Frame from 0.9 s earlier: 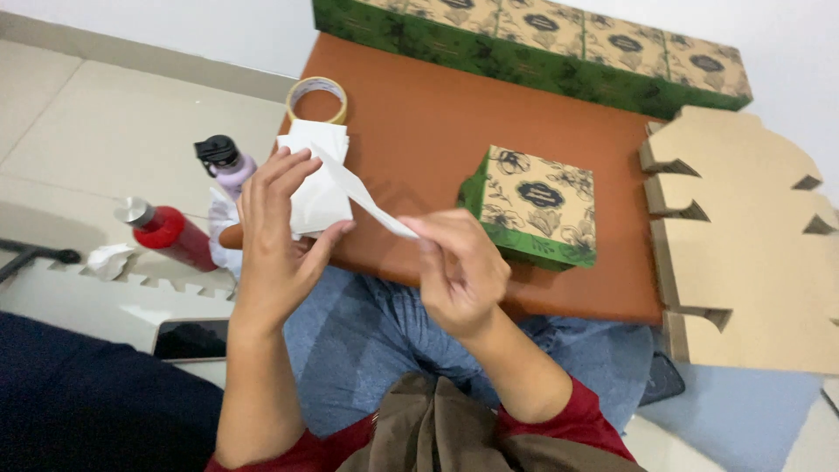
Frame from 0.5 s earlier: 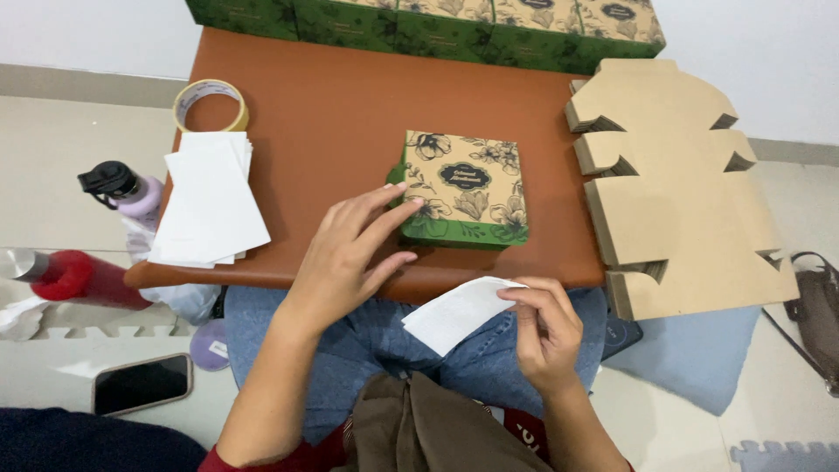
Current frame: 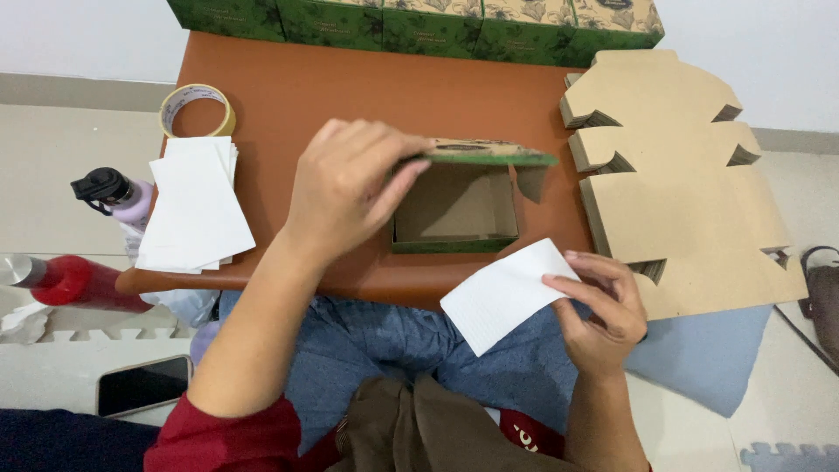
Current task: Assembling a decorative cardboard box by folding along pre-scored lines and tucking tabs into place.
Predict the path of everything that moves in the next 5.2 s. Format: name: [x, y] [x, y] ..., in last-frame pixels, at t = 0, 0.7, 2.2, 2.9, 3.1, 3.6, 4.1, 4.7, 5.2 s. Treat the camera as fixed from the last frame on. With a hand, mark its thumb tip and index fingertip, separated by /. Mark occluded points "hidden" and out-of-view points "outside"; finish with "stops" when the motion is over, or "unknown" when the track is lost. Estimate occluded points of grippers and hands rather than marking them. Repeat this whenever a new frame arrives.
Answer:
green and tan floral cardboard box: [459, 197] [464, 157] [454, 165] [455, 188] [449, 189] [447, 189] [434, 189] stops
white folded paper napkin: [507, 294] [445, 179] [430, 182] [441, 199] [441, 199] [441, 199] [441, 199] [441, 199] hidden
left hand: [425, 159]/[426, 149] [418, 46]/[425, 42] [422, 80]/[432, 54] [372, 186]/[377, 156] [367, 181]/[371, 145] [383, 214]/[382, 165] [374, 188]/[374, 156] [351, 191]/[366, 180] [374, 210]/[366, 158]
right hand: [555, 289]/[558, 282] [485, 163]/[484, 156] [474, 198]/[472, 186] [532, 195]/[517, 144] [526, 183]/[506, 149] [509, 210]/[499, 169] [493, 205]/[500, 151] [523, 184]/[507, 147] [498, 215]/[498, 167]

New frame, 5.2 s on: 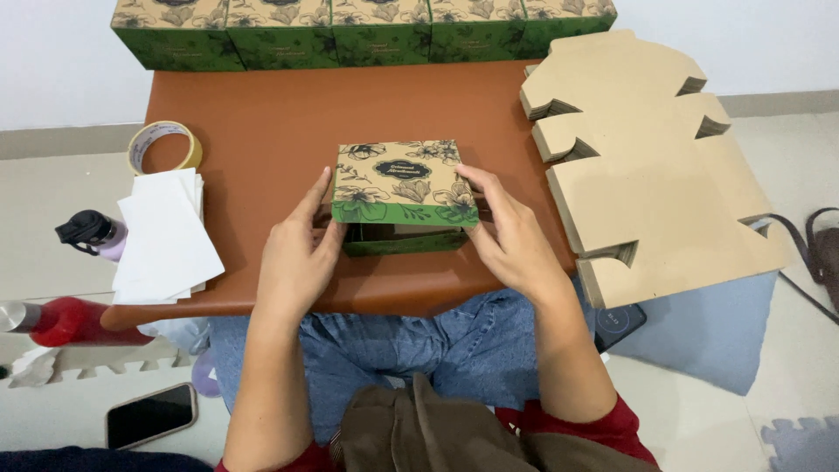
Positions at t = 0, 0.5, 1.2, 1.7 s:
left hand: [339, 226]/[329, 175] [341, 232]/[361, 207] [356, 236]/[356, 226] [352, 240]/[351, 242]
right hand: [463, 217]/[456, 170] [458, 234]/[459, 203] [467, 222]/[463, 221] [468, 231]/[463, 225]

